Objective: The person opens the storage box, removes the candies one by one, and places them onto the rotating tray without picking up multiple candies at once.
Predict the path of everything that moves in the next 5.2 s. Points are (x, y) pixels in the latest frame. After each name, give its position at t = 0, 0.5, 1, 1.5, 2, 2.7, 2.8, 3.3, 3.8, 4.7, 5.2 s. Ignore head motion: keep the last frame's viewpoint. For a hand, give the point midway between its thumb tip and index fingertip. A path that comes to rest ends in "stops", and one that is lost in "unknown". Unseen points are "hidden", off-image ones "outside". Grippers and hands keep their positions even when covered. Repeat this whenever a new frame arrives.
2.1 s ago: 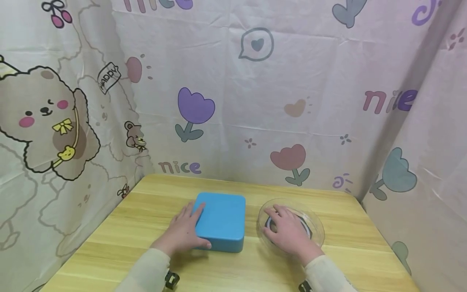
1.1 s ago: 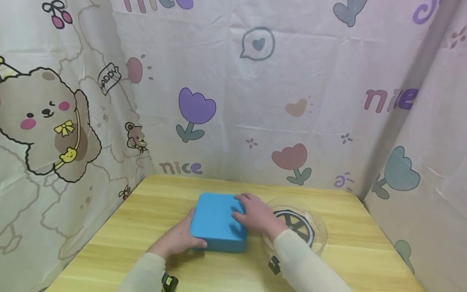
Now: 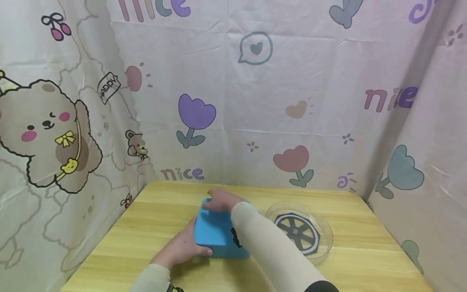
left hand: (201, 234) (201, 235) (202, 236) (202, 234) (203, 234) (204, 236) (204, 235) (204, 235) (205, 236) (201, 225) (201, 220)
right hand: (199, 200) (201, 203) (201, 206) (199, 207) (198, 207) (210, 200) (215, 200) (237, 200) (237, 201) (244, 207) (246, 214)

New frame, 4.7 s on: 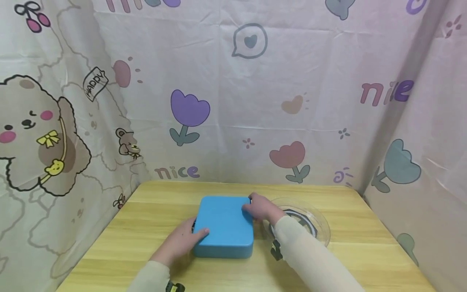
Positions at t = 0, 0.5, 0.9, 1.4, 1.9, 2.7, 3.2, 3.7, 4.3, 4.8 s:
blue square box lid: (225, 221) (224, 225) (224, 224) (224, 221) (219, 217) (195, 215) (181, 215) (167, 219) (164, 233) (162, 234)
left hand: (197, 224) (197, 219) (196, 218) (197, 215) (191, 211) (166, 207) (153, 206) (147, 213) (148, 224) (149, 226)
right hand: (242, 204) (244, 211) (243, 213) (243, 209) (241, 205) (210, 213) (186, 223) (161, 230) (151, 243) (154, 246)

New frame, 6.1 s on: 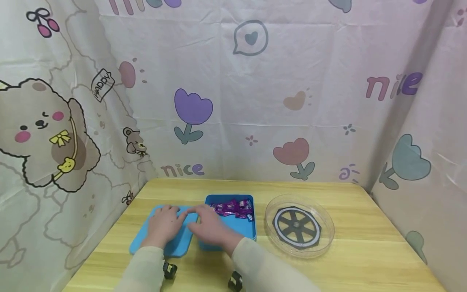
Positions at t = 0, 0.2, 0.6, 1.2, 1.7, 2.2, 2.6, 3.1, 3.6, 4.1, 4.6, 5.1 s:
purple wrapped candy: hidden hidden hidden hidden hidden hidden hidden hidden (233, 211) (248, 199) (278, 201) (293, 214)
left hand: (177, 212) (185, 214) (197, 218) (197, 221) (197, 222) (195, 226) stops
right hand: (181, 220) (195, 211) (211, 210) (216, 207) (220, 212) (220, 209) (223, 213) (222, 215) (226, 214) (244, 201) (277, 206) (293, 220)

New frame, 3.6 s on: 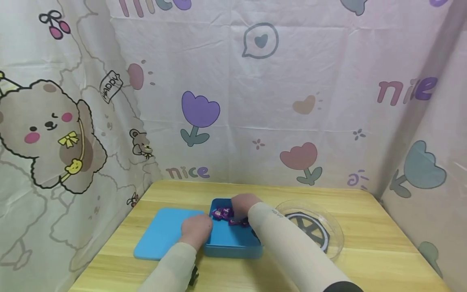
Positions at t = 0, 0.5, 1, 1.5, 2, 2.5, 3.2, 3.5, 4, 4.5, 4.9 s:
purple wrapped candy: (239, 216) (254, 204) (285, 206) (301, 220) (301, 221) (306, 228) stops
right hand: (232, 218) (250, 205) (284, 211) (300, 226) (298, 227) (282, 218) (251, 211) (241, 215) (228, 224) (227, 230) (226, 233)

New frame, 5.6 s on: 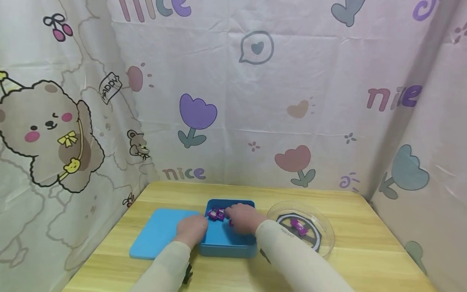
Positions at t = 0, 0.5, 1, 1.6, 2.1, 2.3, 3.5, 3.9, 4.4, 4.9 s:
purple wrapped candy: (232, 223) (250, 219) (269, 215) (287, 215) (294, 217) hidden hidden (298, 219) stops
right hand: (223, 225) (240, 219) (266, 218) (285, 221) (292, 220) (289, 219) (245, 214) (234, 221) (234, 225) (233, 226)

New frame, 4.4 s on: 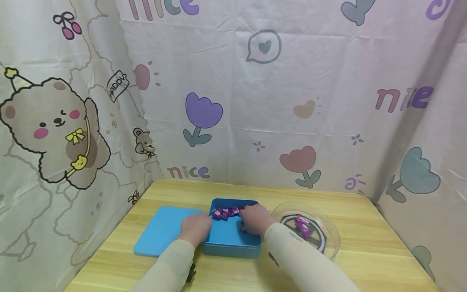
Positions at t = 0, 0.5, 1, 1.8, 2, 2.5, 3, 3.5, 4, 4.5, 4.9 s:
purple wrapped candy: hidden hidden hidden (248, 209) (258, 207) (279, 211) (282, 222) (285, 222) (288, 222) stops
right hand: (238, 225) (237, 226) (234, 227) (243, 214) (254, 212) (276, 217) (279, 223) (274, 220) (256, 216) (239, 227) (235, 233)

